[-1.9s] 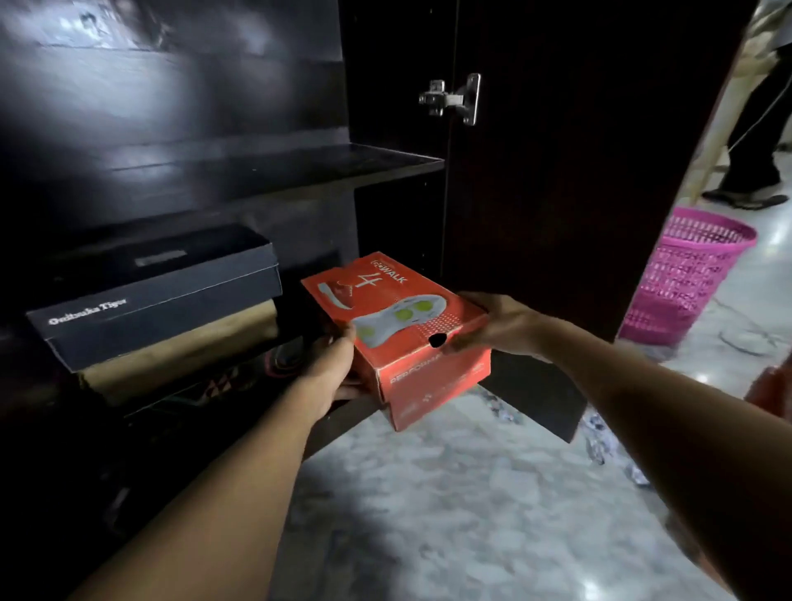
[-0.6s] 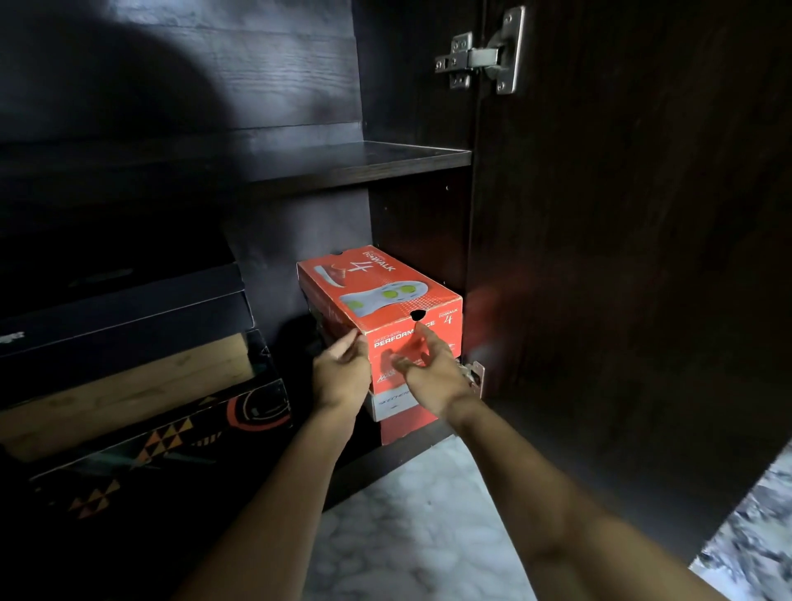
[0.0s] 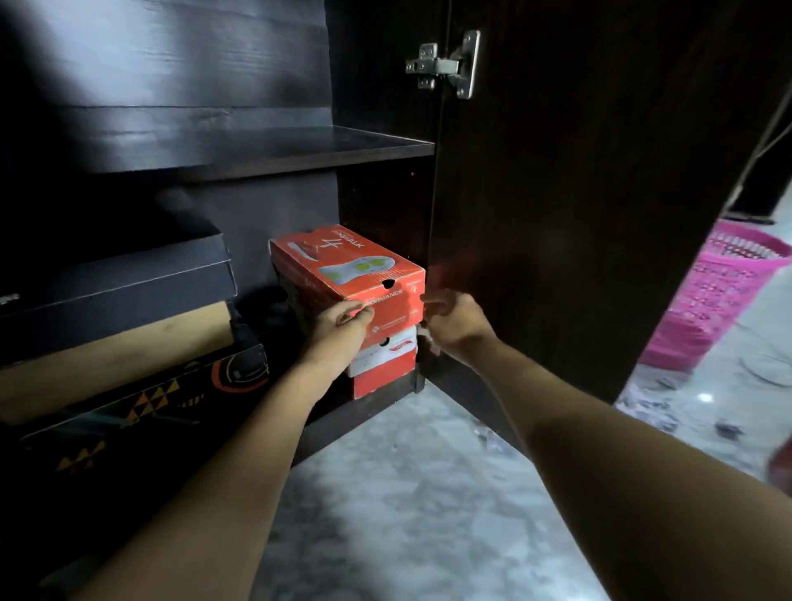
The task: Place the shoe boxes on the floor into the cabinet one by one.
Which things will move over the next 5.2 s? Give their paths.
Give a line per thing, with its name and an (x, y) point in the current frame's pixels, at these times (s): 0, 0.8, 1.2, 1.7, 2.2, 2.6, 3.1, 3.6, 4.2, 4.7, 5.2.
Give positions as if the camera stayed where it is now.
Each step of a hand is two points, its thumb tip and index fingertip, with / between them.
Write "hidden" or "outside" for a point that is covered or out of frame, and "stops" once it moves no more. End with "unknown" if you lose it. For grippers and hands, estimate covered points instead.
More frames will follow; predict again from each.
left hand: (370, 306)/(368, 301) outside outside/(771, 594) outside outside outside outside (624, 517)/(660, 593) unknown
right hand: (425, 318)/(416, 315) outside outside outside outside outside unknown

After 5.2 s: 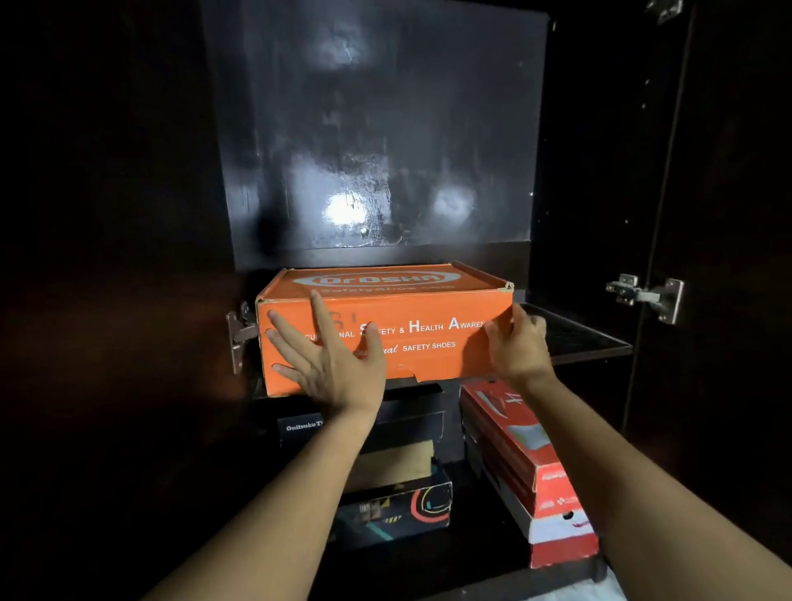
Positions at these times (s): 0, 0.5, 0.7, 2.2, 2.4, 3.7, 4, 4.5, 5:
orange Dr. OSHA shoe box: (386, 327) (367, 314) (367, 315) hidden hidden (367, 325) stops
red Nike shoe box: hidden hidden hidden hidden hidden (747, 446) (548, 247) (397, 245) (356, 236)
left hand: (371, 328)/(311, 293) (347, 336)/(297, 298) (350, 337)/(303, 301) outside outside (494, 322)/(499, 363) (383, 205)/(392, 232) (288, 205)/(248, 231) (338, 252)/(292, 223)
right hand: (489, 317)/(499, 303) (455, 329)/(466, 299) (486, 341)/(488, 321) unknown

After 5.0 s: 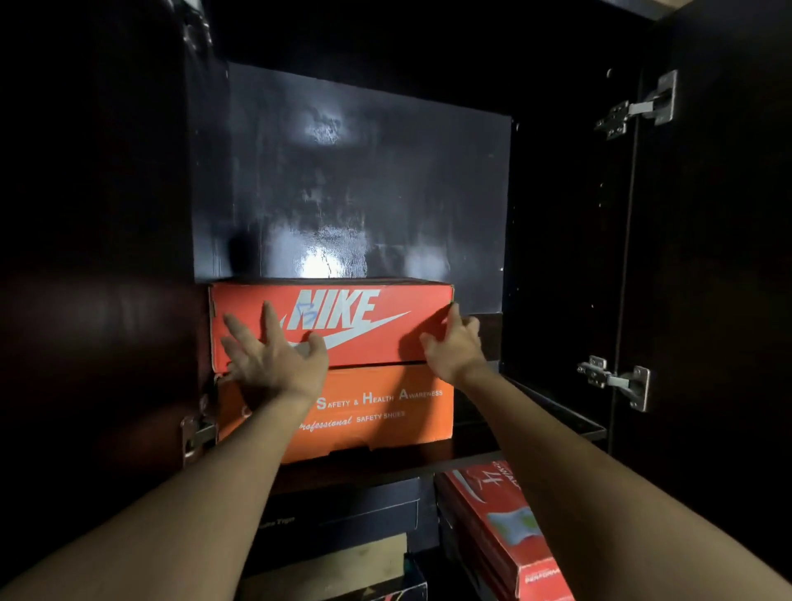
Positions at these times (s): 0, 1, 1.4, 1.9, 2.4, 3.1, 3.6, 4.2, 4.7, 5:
red Nike shoe box: (332, 325) (345, 312) stops
tan and red Skechers shoe box: hidden hidden hidden hidden hidden hidden outside outside outside (644, 175)
left hand: (312, 335)/(265, 304) (463, 505)/(453, 490) outside outside unknown
right hand: (422, 332)/(448, 306) (566, 546)/(556, 516) outside unknown

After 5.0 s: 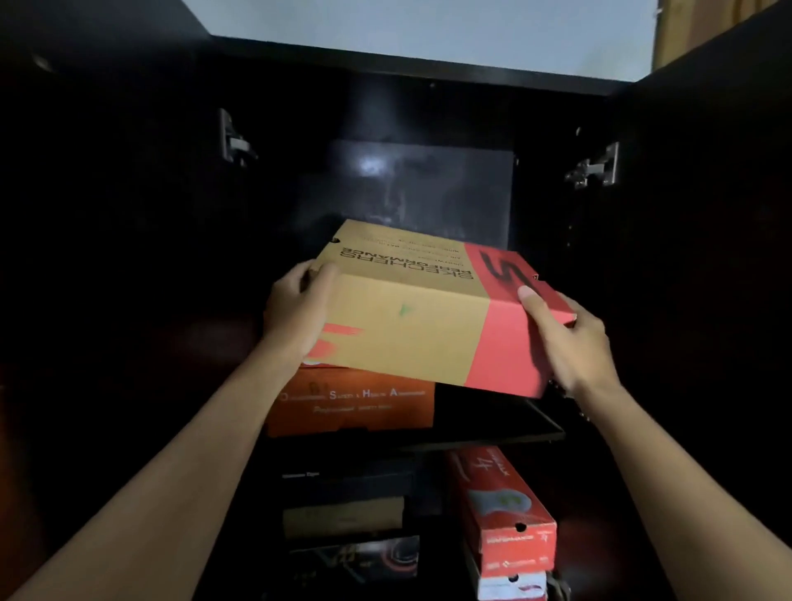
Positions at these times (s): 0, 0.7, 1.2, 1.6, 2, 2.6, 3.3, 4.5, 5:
tan and red Skechers shoe box: (433, 310) (368, 292) (344, 282) stops
left hand: (331, 265)/(343, 272) (305, 268)/(271, 246) (307, 292)/(294, 254) (317, 299)/(306, 266) (398, 333)/(403, 327) outside unknown
right hand: (524, 291)/(527, 291) (419, 275)/(438, 280) (383, 295)/(414, 269) (397, 305)/(415, 283) (456, 357)/(454, 347) outside unknown

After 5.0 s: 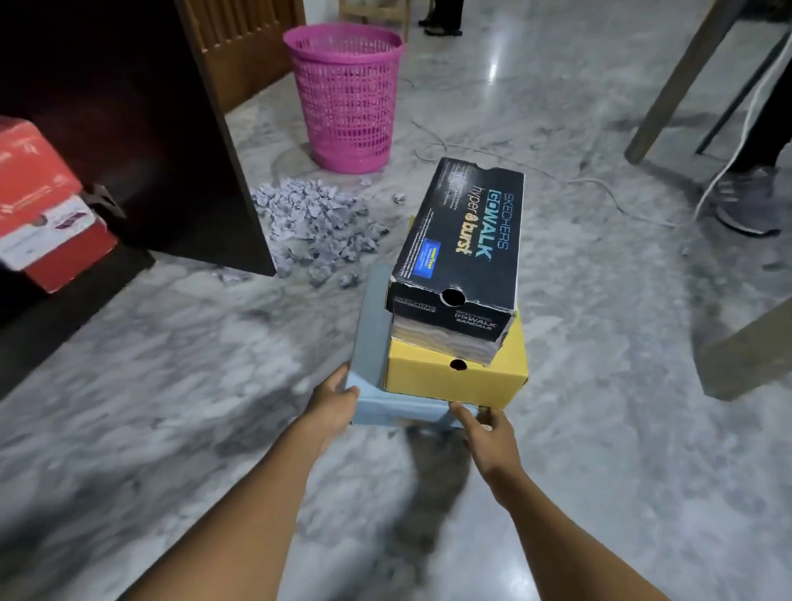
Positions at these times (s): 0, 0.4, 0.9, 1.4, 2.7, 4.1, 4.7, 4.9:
black and white Skechers GoWalk shoe box: (458, 254) (366, 268) (369, 268) (260, 217) outside outside stops
yellow Lace Lynelle shoe box: (455, 368) (392, 379) (388, 355) (388, 355) (388, 355) (388, 355) (385, 318) (368, 313)
light blue Veranevada shoe box: (398, 394) (346, 421) (341, 407) stops
left hand: (354, 386)/(360, 360) (292, 424)/(298, 397) (313, 242)/(335, 275) (224, 223)/(241, 248) outside (91, 94)/(70, 80) (337, 302)/(307, 298) (306, 302)/(302, 330)
right hand: (453, 404)/(464, 407) (427, 406)/(423, 410) (430, 262)/(426, 266) (321, 226)/(289, 192) outside (235, 152)/(224, 142) (389, 306)/(433, 278) (394, 304)/(421, 274)

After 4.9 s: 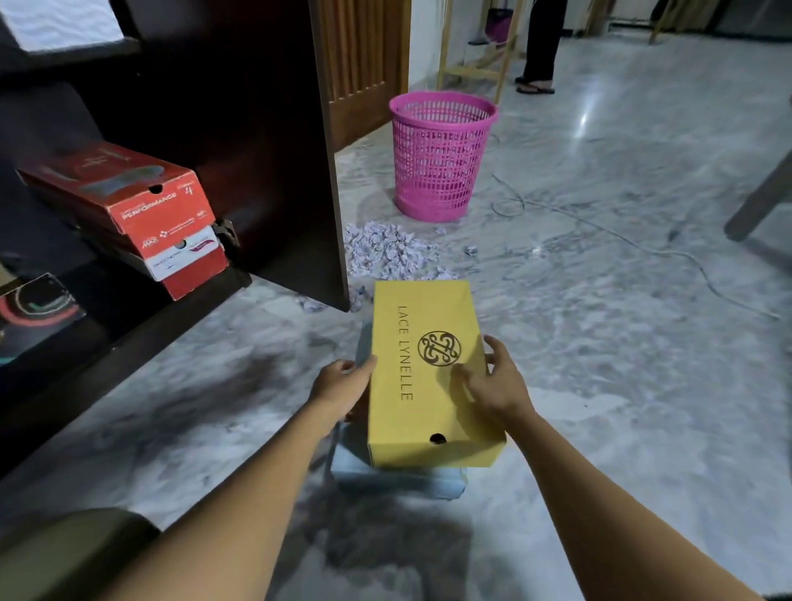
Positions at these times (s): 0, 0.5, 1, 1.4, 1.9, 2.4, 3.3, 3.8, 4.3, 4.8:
yellow Lace Lynelle shoe box: (431, 369) (418, 367) (381, 334) (315, 263) outside outside outside outside outside hidden
light blue Veranevada shoe box: (390, 471) (390, 471) (390, 471) (390, 471) (390, 471) (390, 471) (390, 471) (390, 471) (390, 471) (384, 401)
left hand: (377, 350)/(368, 372) (383, 361)/(388, 384) (346, 343)/(354, 352) (253, 261)/(276, 276) outside outside outside outside (249, 105)/(251, 111) (372, 396)/(345, 387)
right hand: (455, 363)/(485, 338) (446, 369)/(444, 374) (427, 342)/(422, 315) (371, 256)/(357, 252) outside outside outside outside (306, 156)/(318, 157) (416, 373)/(437, 363)

